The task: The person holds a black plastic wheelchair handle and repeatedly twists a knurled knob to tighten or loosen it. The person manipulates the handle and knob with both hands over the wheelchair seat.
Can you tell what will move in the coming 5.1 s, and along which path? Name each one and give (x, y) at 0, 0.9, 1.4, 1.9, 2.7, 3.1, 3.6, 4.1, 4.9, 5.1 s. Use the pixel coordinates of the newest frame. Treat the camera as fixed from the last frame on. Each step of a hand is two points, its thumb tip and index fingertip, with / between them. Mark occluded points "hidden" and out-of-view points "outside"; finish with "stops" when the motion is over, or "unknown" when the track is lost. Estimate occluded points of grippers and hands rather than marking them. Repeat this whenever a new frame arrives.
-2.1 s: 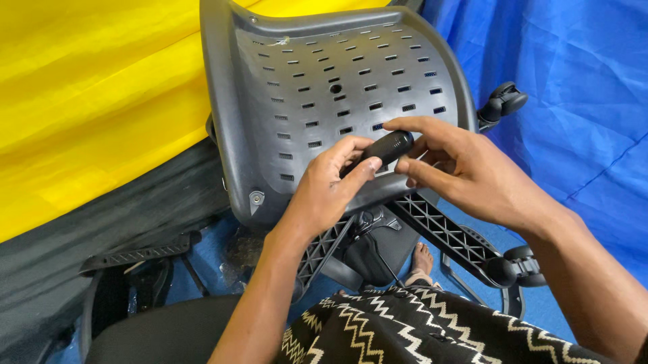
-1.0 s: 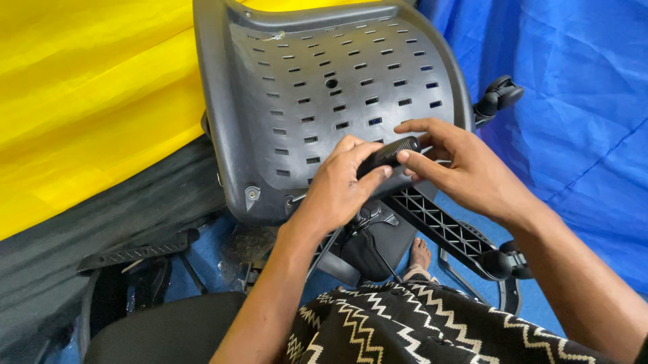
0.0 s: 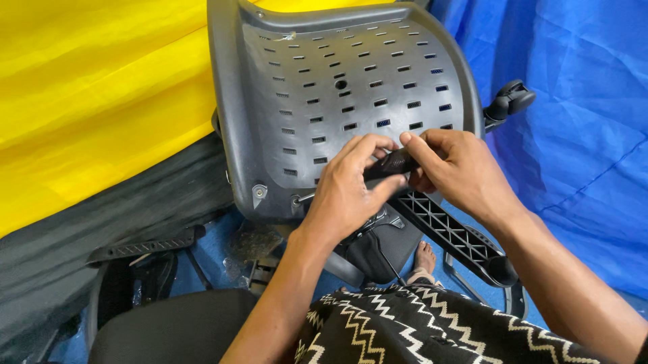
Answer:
black-handled screwdriver: (381, 168) (380, 160) (387, 157) (384, 158) (381, 155) (386, 159) (381, 159) (378, 156) (372, 142) (369, 146)
left hand: (401, 180)/(391, 146) (380, 169)/(383, 160) (383, 165)/(381, 154) (388, 168)/(384, 150) (386, 163)/(378, 144) (382, 169)/(383, 160) (378, 169)/(376, 163) (378, 171)/(373, 153) (370, 158)/(369, 163) (373, 166)/(365, 134)
right hand: (406, 140)/(412, 167) (396, 168)/(387, 147) (397, 163)/(391, 125) (400, 157)/(397, 136) (403, 153)/(399, 147) (396, 163)/(389, 147) (399, 162)/(388, 130) (402, 151)/(399, 140) (384, 143)/(385, 125) (383, 131)/(400, 140)

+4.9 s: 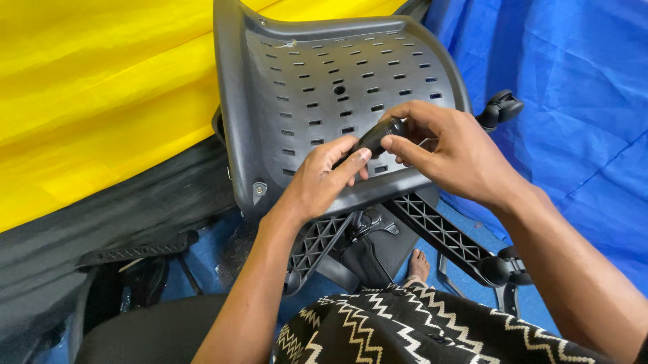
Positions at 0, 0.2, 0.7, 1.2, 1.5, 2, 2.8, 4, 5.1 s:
black-handled screwdriver: (371, 142) (368, 146) (371, 146) (374, 146) (379, 158) (383, 162) (380, 157) (374, 147) (375, 149)
left hand: (368, 158)/(367, 163) (371, 166)/(363, 134) (378, 168)/(365, 142) (380, 164)/(370, 151) (387, 173)/(380, 157) (390, 184)/(377, 160) (387, 174)/(374, 168) (378, 167)/(369, 163) (371, 167)/(355, 168)
right hand: (383, 142)/(383, 125) (381, 131)/(397, 141) (384, 124)/(398, 140) (392, 134)/(397, 139) (391, 145)/(394, 126) (395, 142)/(401, 162) (400, 160)/(394, 133) (390, 143)/(384, 116) (393, 152)/(389, 122)

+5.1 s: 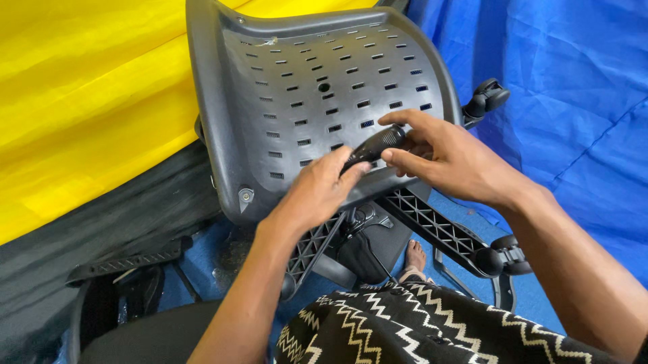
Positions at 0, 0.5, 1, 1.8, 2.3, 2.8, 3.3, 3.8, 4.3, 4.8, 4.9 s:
black-handled screwdriver: (367, 152) (365, 157) (368, 173) (368, 168) (372, 174) (369, 169) (364, 153) (370, 167) (374, 173) (368, 169) (370, 164)
left hand: (363, 169)/(348, 170) (365, 177)/(355, 153) (373, 186)/(364, 160) (368, 181)/(364, 164) (384, 188)/(374, 159) (382, 190)/(370, 155) (364, 175)/(363, 158) (375, 187)/(372, 170) (370, 183)/(368, 168) (371, 180)/(372, 159) (364, 176)/(365, 165)
right hand: (384, 154)/(379, 124) (388, 132)/(401, 154) (392, 148)/(406, 178) (384, 160)/(389, 141) (392, 152)/(403, 175) (380, 157)/(402, 178) (385, 159)/(384, 141) (388, 171)/(386, 157) (395, 182)/(388, 164) (384, 170)/(385, 161) (387, 173)/(384, 145)

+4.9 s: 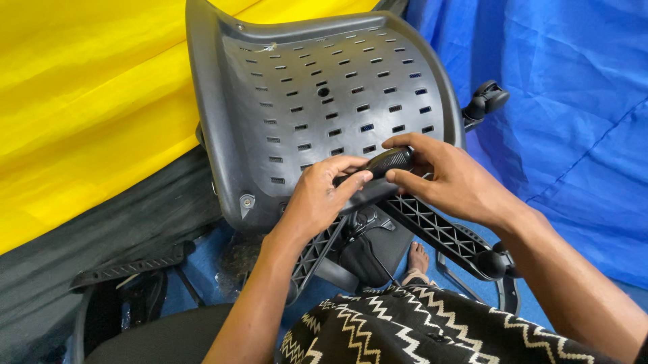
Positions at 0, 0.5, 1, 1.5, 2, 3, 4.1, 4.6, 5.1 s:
black-handled screwdriver: (373, 167) (372, 165) (366, 166) (365, 170) (372, 183) (372, 164) (369, 174) (374, 190) (371, 179)
left hand: (367, 179)/(368, 167) (366, 180)/(367, 163) (373, 180)/(369, 151) (369, 185)/(363, 155) (385, 197)/(377, 165) (367, 176)/(365, 150) (372, 191)/(369, 166) (385, 209)/(374, 174) (378, 191)/(371, 162)
right hand: (389, 176)/(386, 147) (386, 169)/(384, 141) (382, 150)/(399, 174) (382, 153)/(388, 163) (385, 163)/(400, 193) (388, 179)/(388, 142) (380, 172)/(382, 140) (391, 175)/(397, 187) (397, 165)/(398, 171)

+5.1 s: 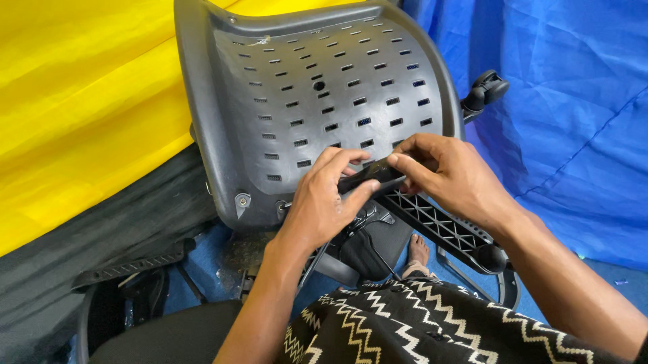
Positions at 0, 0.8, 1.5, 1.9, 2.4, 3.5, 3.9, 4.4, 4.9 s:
black-handled screwdriver: (369, 175) (360, 165) (360, 160) (358, 175) (362, 177) (364, 169) (368, 162) (370, 166) (370, 161)
left hand: (375, 187)/(368, 157) (374, 179)/(362, 150) (367, 172)/(363, 151) (379, 186)/(369, 156) (381, 191)/(367, 156) (377, 182)/(362, 155) (370, 168)/(363, 149) (378, 175)/(369, 155) (373, 163)/(365, 147)
right hand: (394, 160)/(396, 166) (385, 153)/(401, 171) (380, 166)/(374, 135) (385, 160)/(400, 170) (386, 159)/(399, 170) (392, 141)/(407, 163) (389, 157)/(386, 141) (397, 163)/(390, 152) (396, 163)/(379, 143)

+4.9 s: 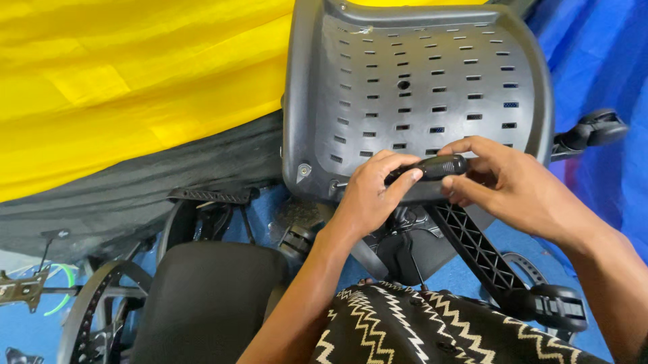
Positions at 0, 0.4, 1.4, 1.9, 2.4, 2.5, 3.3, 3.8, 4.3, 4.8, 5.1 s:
black-handled screwdriver: (419, 170) (419, 169) (412, 170) (410, 160) (415, 170) (417, 173) (416, 176) (415, 178) (413, 171) (416, 172) (413, 177)
left hand: (421, 173)/(420, 156) (430, 185)/(425, 160) (432, 185)/(416, 158) (421, 176)/(414, 146) (425, 188)/(413, 150) (429, 191)/(423, 159) (425, 191)/(416, 161) (426, 201)/(418, 167) (419, 189)/(409, 160) (415, 178)/(405, 170) (422, 196)/(410, 169)
right hand: (444, 179)/(434, 156) (448, 168)/(444, 159) (453, 156)/(457, 176) (436, 149)/(444, 167) (445, 167)/(440, 162) (446, 163)/(440, 168) (449, 180)/(445, 179) (444, 177)/(443, 178) (445, 180)/(442, 175) (443, 187)/(440, 160) (443, 165)/(450, 191)

